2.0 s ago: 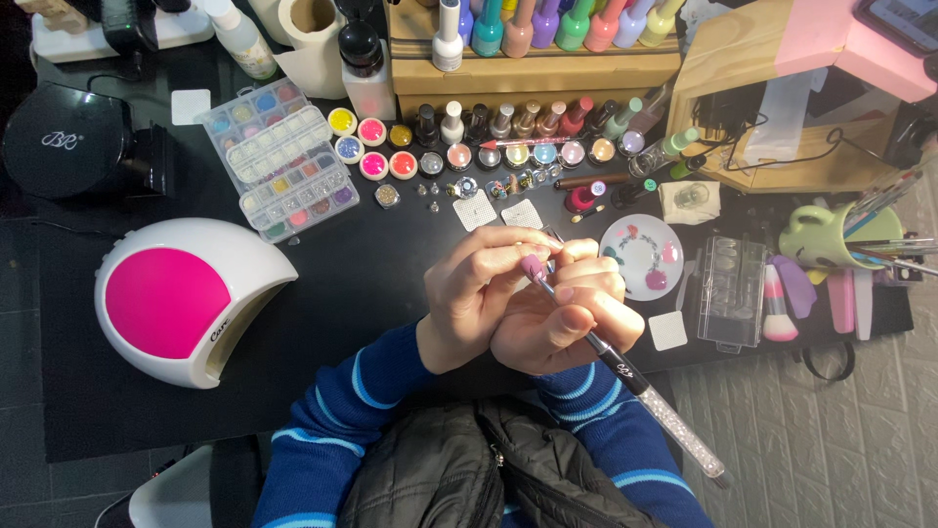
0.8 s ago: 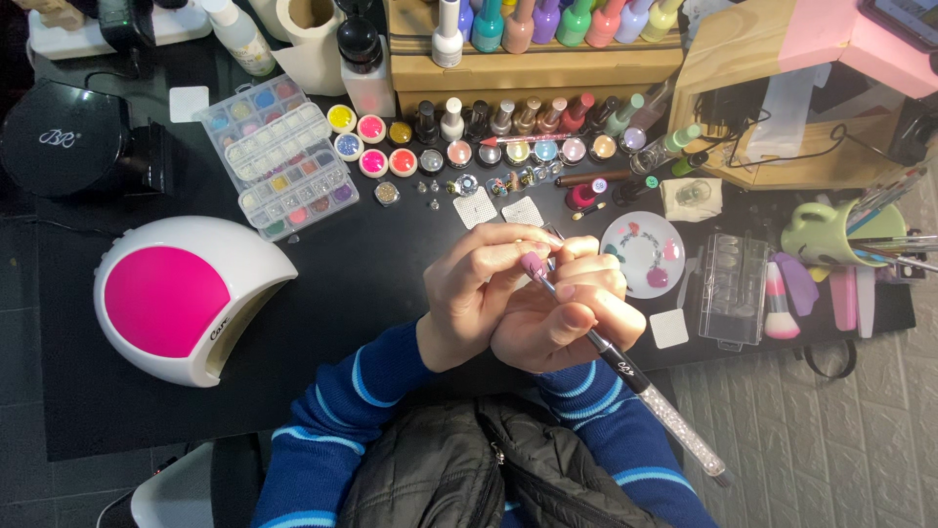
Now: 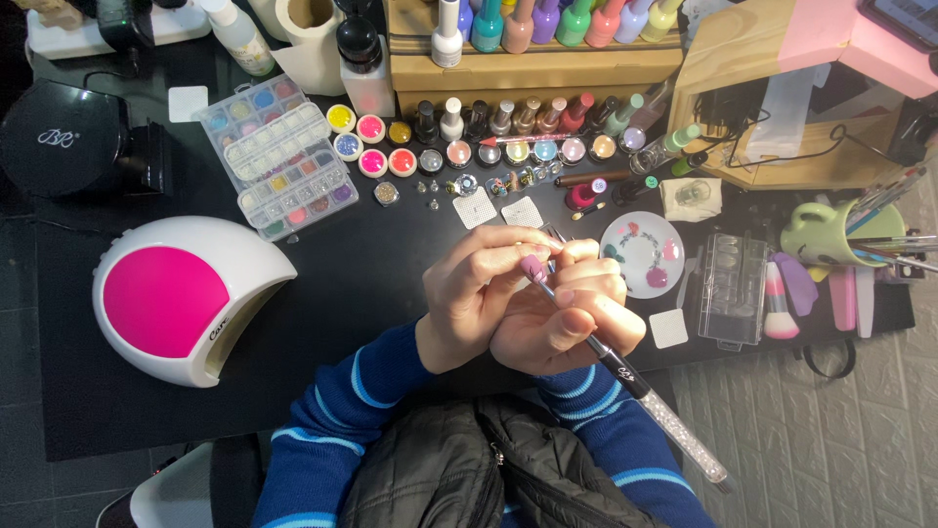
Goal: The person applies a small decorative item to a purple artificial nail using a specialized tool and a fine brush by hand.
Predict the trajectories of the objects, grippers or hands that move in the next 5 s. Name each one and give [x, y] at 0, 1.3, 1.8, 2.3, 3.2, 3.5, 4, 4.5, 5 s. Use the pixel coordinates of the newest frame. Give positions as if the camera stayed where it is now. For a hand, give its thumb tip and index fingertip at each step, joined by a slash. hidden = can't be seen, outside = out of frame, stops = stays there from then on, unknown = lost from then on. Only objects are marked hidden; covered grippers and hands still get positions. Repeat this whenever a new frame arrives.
black nail brush with rhinestone handle: [633, 381] [617, 374] stops

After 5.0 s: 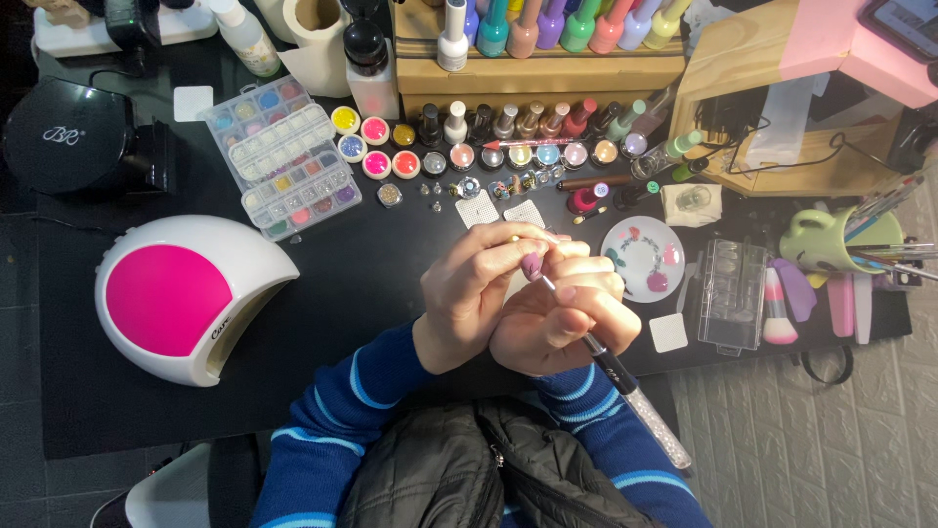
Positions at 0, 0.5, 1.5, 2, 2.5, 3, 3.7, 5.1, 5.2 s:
purple artificial nail on holder: [532, 265] [528, 262] [529, 263] [529, 264] [528, 264] [528, 263] [558, 284] stops
black nail brush with rhinestone handle: [619, 375] [616, 370] [615, 371] [615, 372] [614, 372] [712, 360] [698, 317] [692, 305] [694, 306]
left hand: [528, 255]/[547, 245] [525, 250]/[543, 244] [529, 252]/[538, 244] [525, 249]/[537, 244] [534, 254]/[536, 245] [532, 252]/[548, 246] [565, 273]/[584, 267] [577, 279]/[591, 270] [575, 277]/[589, 272]
right hand: [577, 323]/[560, 301] [573, 308]/[556, 292] [569, 311]/[553, 294] [569, 312]/[555, 295] [571, 314]/[557, 296] [683, 297]/[665, 294] [658, 294]/[651, 298] stops

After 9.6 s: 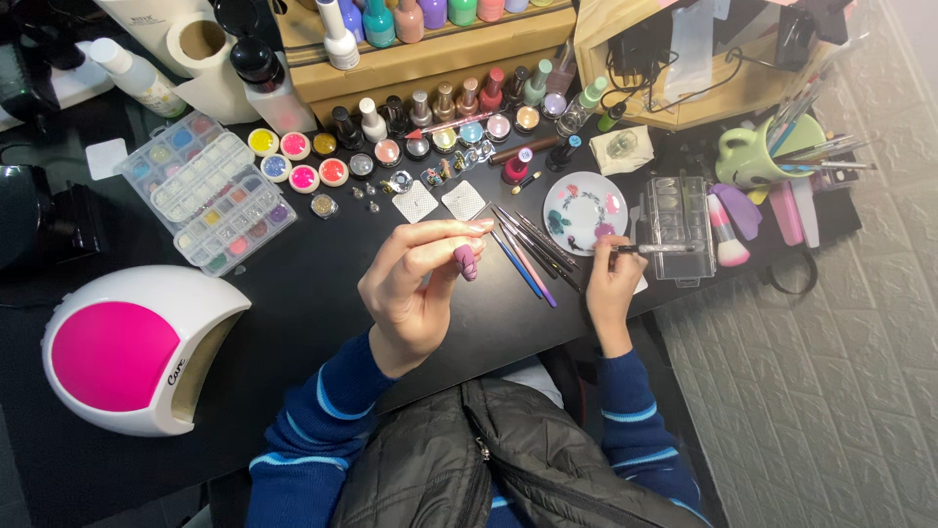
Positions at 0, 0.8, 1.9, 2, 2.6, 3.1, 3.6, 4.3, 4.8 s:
purple artificial nail on holder: [466, 263] [464, 262] [468, 259] [461, 258] [453, 255] [441, 255] [444, 256] stops
black nail brush with rhinestone handle: [643, 249] [644, 248] [656, 259] [657, 259] [647, 254] [638, 219] [625, 208] [602, 222] [608, 218]
left hand: [474, 248]/[483, 239] [475, 250]/[482, 237] [477, 246]/[486, 236] [472, 246]/[481, 236] [459, 242]/[483, 241] [448, 242]/[471, 251] [441, 244]/[465, 258] [438, 240]/[466, 241] [440, 243]/[464, 241]
right hand: [606, 238]/[598, 246] [603, 238]/[600, 243] [620, 242]/[607, 247] [624, 241]/[610, 246] [602, 227]/[589, 227] [584, 204]/[559, 200] [569, 211]/[529, 210] [550, 229]/[503, 241] [524, 237]/[494, 245]

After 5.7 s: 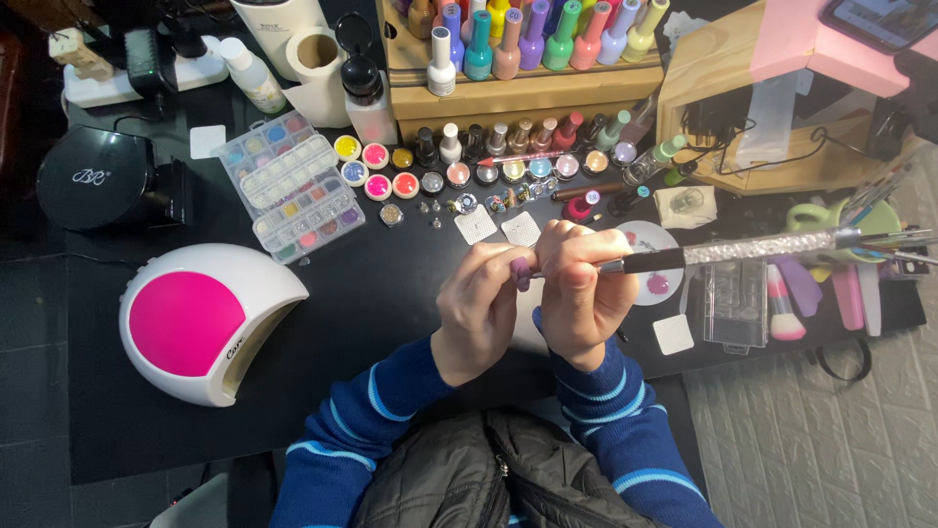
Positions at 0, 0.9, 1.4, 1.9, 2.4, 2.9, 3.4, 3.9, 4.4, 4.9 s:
purple artificial nail on holder: [520, 273] [504, 254] [494, 248] [510, 256] [517, 260] [516, 266] [523, 267] stops
black nail brush with rhinestone handle: [686, 257] [643, 217] [623, 216] [636, 210] [669, 216] [677, 226] [686, 239] [680, 223] stops
left hand: [517, 259]/[537, 258] [502, 245]/[516, 251] [498, 246]/[507, 264] [507, 248]/[518, 268] [515, 246]/[530, 266] [508, 251]/[528, 273] [516, 255]/[538, 267] [516, 251]/[535, 261] stops
right hand: [578, 267]/[549, 272] [615, 208]/[585, 205] [589, 215]/[558, 212] [591, 211]/[565, 202] [615, 239]/[563, 238] [617, 257]/[565, 257] [601, 261]/[564, 260] [596, 248]/[561, 251] stops

